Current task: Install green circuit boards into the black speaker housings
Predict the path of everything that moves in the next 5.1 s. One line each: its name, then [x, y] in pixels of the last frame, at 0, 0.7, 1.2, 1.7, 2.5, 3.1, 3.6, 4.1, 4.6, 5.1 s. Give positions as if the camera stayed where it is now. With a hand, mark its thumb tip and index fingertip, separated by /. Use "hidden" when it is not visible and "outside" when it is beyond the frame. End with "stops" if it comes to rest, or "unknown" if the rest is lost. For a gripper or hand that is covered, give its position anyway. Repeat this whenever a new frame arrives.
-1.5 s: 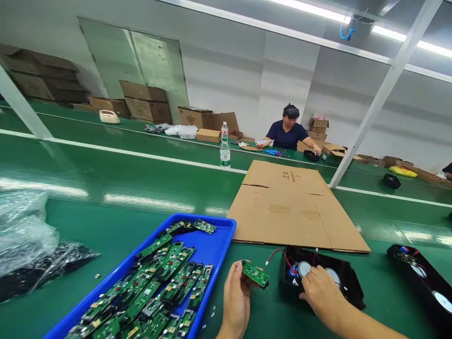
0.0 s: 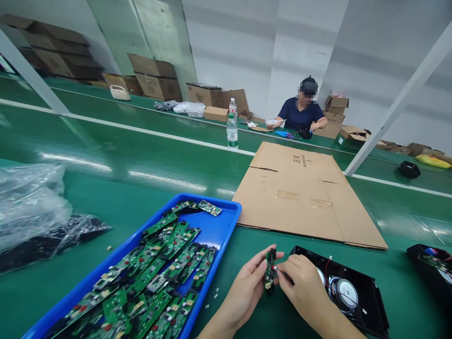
black speaker housing: [339, 292] [339, 292] [327, 289] [330, 289] [337, 288] stops
green circuit board: [270, 269] [273, 270] [279, 280] [316, 304] [315, 274] [318, 276] [320, 284] [318, 277] [308, 267] [316, 275]
left hand: [269, 259]/[275, 246] [270, 264]/[278, 249] [286, 286]/[284, 257] [329, 317]/[315, 287] [322, 282]/[318, 267] [321, 284]/[323, 275] [323, 288]/[336, 294] [319, 284]/[326, 282] [315, 273]/[314, 267] [315, 278]/[319, 274]
right hand: [281, 266]/[277, 278] [283, 266]/[278, 280] [345, 268]/[332, 269] [352, 306]/[340, 306] [330, 285]/[318, 286] [329, 286]/[318, 291] [318, 289]/[320, 295] [316, 287]/[315, 266] [328, 282]/[324, 281] [324, 282]/[319, 293]

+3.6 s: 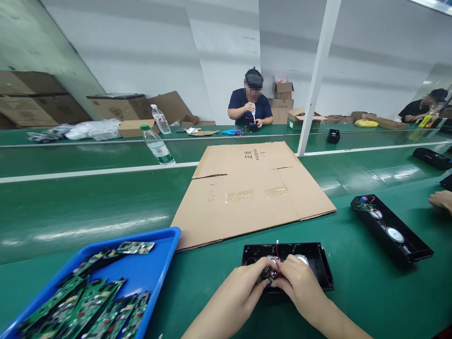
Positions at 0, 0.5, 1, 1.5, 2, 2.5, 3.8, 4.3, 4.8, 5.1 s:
black speaker housing: [288, 267] [288, 267] [288, 267] [288, 267] [288, 267] [288, 267] [321, 246] [343, 234] [371, 219] [371, 219]
green circuit board: [268, 273] [263, 269] [254, 263] [264, 266] [269, 268] [272, 272] [296, 239] hidden hidden hidden
left hand: [265, 279]/[279, 277] [262, 276]/[272, 269] [259, 266]/[262, 259] [261, 271]/[268, 263] [266, 275]/[278, 269] [268, 276]/[280, 280] [249, 240]/[246, 228] [248, 238]/[241, 224] [255, 237]/[243, 223] [256, 237]/[244, 222]
right hand: [273, 276]/[274, 282] [270, 275]/[269, 255] [279, 266]/[277, 266] [275, 268]/[275, 279] [276, 270]/[279, 282] [272, 275]/[276, 274] [327, 261]/[322, 238] unknown

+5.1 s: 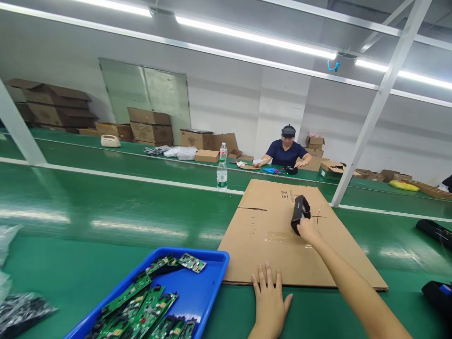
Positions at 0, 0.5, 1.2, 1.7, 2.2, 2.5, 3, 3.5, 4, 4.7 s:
black speaker housing: [301, 215] [295, 265] outside outside outside outside outside outside outside outside
green circuit board: hidden hidden hidden hidden hidden hidden [170, 338] outside [265, 322] [271, 334]
left hand: [290, 293]/[279, 269] [267, 270]/[269, 263] [97, 312]/[110, 310] outside/[110, 338] unknown
right hand: [293, 227]/[296, 225] [311, 257]/[297, 253] outside outside outside outside outside outside [301, 323]/[292, 311] [287, 337]/outside

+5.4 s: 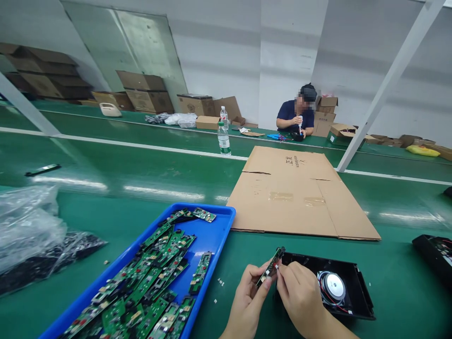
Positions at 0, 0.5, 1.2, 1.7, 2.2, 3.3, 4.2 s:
green circuit board: [270, 266] [272, 270] [280, 315] [277, 306] [287, 284] [289, 280] [288, 287]
left hand: [269, 278]/[267, 279] [273, 275]/[268, 280] [279, 330]/[286, 293] [284, 317]/[283, 281] [293, 293]/[287, 273] [285, 289]/[290, 275] [286, 296]/[292, 282]
right hand: [281, 271]/[274, 273] [281, 278]/[283, 278] [301, 301]/[301, 307] [300, 276]/[299, 275] [301, 286]/[293, 294] [303, 286]/[295, 295] [298, 287]/[290, 287]

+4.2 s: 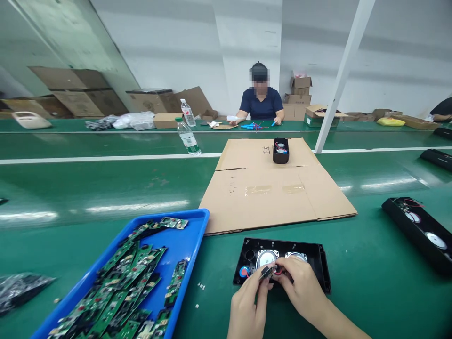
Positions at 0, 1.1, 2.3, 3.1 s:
left hand: [265, 282]/[271, 268] [263, 275]/[262, 270] [269, 276]/[269, 277] [267, 280]/[271, 278]
right hand: [278, 271]/[270, 272] [278, 275]/[273, 280] [280, 271]/[276, 281] [279, 276]/[273, 284]

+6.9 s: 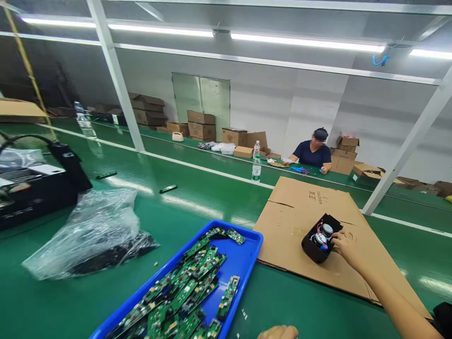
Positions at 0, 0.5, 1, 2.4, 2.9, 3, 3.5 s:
black speaker housing: [322, 238] [356, 332] hidden outside stops
right hand: [336, 245]/[332, 244] outside unknown

